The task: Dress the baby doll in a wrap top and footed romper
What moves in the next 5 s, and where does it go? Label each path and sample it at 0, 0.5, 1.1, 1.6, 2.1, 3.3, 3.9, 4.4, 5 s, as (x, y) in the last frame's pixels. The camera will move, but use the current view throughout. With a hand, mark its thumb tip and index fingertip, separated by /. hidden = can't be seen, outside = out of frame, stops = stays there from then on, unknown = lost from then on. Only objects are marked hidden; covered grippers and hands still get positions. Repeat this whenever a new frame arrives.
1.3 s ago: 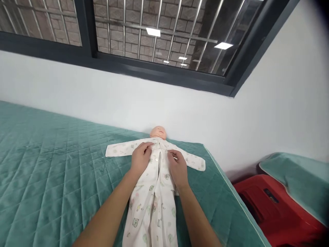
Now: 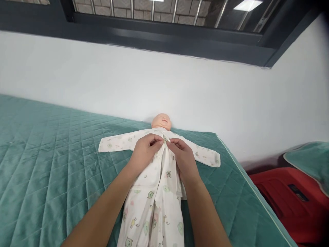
cream printed baby top: (162, 158) (157, 157) (156, 160) (161, 159) (161, 163) (157, 165) (157, 162) (157, 162) (156, 159)
left hand: (162, 142)/(164, 143) (162, 140)/(160, 142) (161, 142)/(161, 140) (160, 159)/(160, 163) (161, 155)/(160, 160) (156, 161)/(161, 158) (155, 162)/(156, 156) (157, 160)/(157, 157) (135, 139)/(136, 132)
right hand: (168, 142)/(169, 143) (162, 145)/(163, 141) (162, 154)/(161, 143) (166, 157)/(172, 166) (163, 152)/(164, 160) (164, 147)/(164, 156) (161, 151)/(161, 153) (162, 154)/(160, 154) (173, 142)/(171, 134)

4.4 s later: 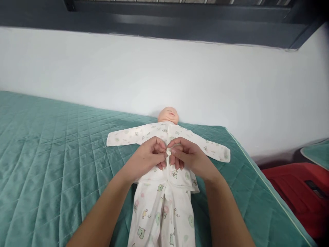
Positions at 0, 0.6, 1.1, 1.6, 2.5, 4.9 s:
left hand: (167, 155)/(166, 151) (142, 133)/(143, 127) (109, 147)/(110, 140) (133, 187)/(137, 171) outside unknown
right hand: (172, 148)/(169, 148) (182, 136)/(180, 129) (218, 161)/(221, 151) (222, 174)/(227, 162) outside unknown

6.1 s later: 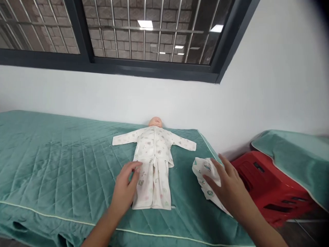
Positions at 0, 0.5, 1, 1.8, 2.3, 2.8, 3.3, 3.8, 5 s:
cream printed baby top: (154, 144) (155, 149) (155, 149) (155, 150) (154, 149) (153, 151) (155, 150) (154, 151) (172, 148)
left hand: (138, 169)/(143, 165) (152, 126)/(154, 124) (153, 128)/(156, 126) (154, 131)/(158, 131) (156, 132)/(157, 133) (156, 133)/(154, 138) (155, 142)/(156, 141) (156, 142)/(154, 142) (136, 134)/(138, 131)
right hand: (205, 174)/(209, 159) (158, 129)/(158, 126) (157, 130)/(156, 127) (157, 133)/(159, 129) (156, 141)/(156, 134) (156, 144)/(159, 133) (157, 143)/(157, 142) (157, 142)/(154, 137) (174, 137)/(173, 132)

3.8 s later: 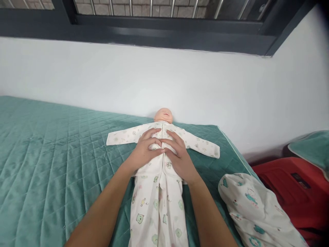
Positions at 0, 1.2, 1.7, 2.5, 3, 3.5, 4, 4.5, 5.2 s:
baby doll: (163, 116) (163, 116) (163, 116) (163, 116) (163, 116) (163, 117) (167, 117) (170, 118) (162, 119)
cream printed baby top: (161, 156) (185, 152) (135, 161) (133, 150) (132, 152) (133, 154) (135, 152) stops
left hand: (164, 149)/(162, 148) (137, 133)/(140, 128) (139, 132)/(141, 125) (130, 131)/(134, 127) (130, 130)/(134, 127) (131, 129)/(132, 130) (126, 130)/(130, 127) (126, 134)/(128, 129) (128, 133)/(130, 127)
right hand: (167, 148)/(161, 140) (190, 140)/(189, 132) (182, 140)/(183, 131) (184, 140)/(187, 133) (185, 133)/(179, 125) (133, 133)/(131, 130) (139, 130)/(136, 129) (141, 128)/(139, 127) (165, 121)/(162, 118)

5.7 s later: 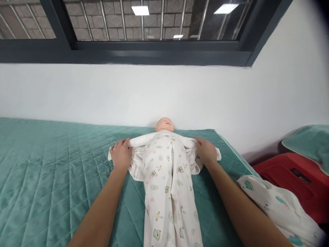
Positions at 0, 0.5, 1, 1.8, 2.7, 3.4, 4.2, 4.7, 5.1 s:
baby doll: (165, 128) (165, 128) (165, 128) (165, 128) (159, 125) (158, 123) (164, 126) stops
cream printed baby top: (137, 164) (191, 161) (191, 161) (191, 164) (189, 160) (190, 154) (201, 156) stops
cream printed baby pants: (169, 189) (169, 189) (169, 189) (169, 189) (169, 189) (169, 189) (165, 182) stops
left hand: (130, 146)/(131, 140) (164, 139)/(166, 135) (187, 145)/(186, 140) (191, 149)/(192, 145) (186, 144)/(186, 138) (184, 137)/(186, 133) (148, 149)/(144, 143) (156, 134)/(153, 133) (157, 137)/(154, 135)
right hand: (197, 142)/(192, 137) (198, 142)/(195, 143) (201, 142)/(198, 144) (200, 143)/(197, 144) (205, 140)/(201, 141) (206, 138)/(203, 138) (182, 141)/(179, 146) (178, 141)/(177, 143) (177, 142)/(176, 139)

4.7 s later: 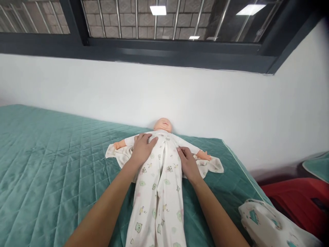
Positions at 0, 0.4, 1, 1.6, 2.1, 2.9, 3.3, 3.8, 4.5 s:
cream printed baby pants: (159, 187) (159, 188) (155, 195) (156, 219) (150, 238) (148, 244) outside outside outside
left hand: (156, 137)/(154, 135) (156, 141)/(154, 137) (157, 146)/(157, 147) (153, 156)/(146, 159) (146, 166)/(144, 153) (147, 165)/(144, 164) (141, 187)/(138, 189) (145, 187)/(142, 186) (148, 179)/(143, 187)
right hand: (178, 147)/(177, 149) (177, 149)/(177, 145) (162, 159)/(170, 139) (172, 161)/(170, 162) (172, 163)/(169, 159) (166, 184)/(167, 179) (172, 177)/(177, 178) (168, 210)/(171, 213) (170, 195)/(173, 181)

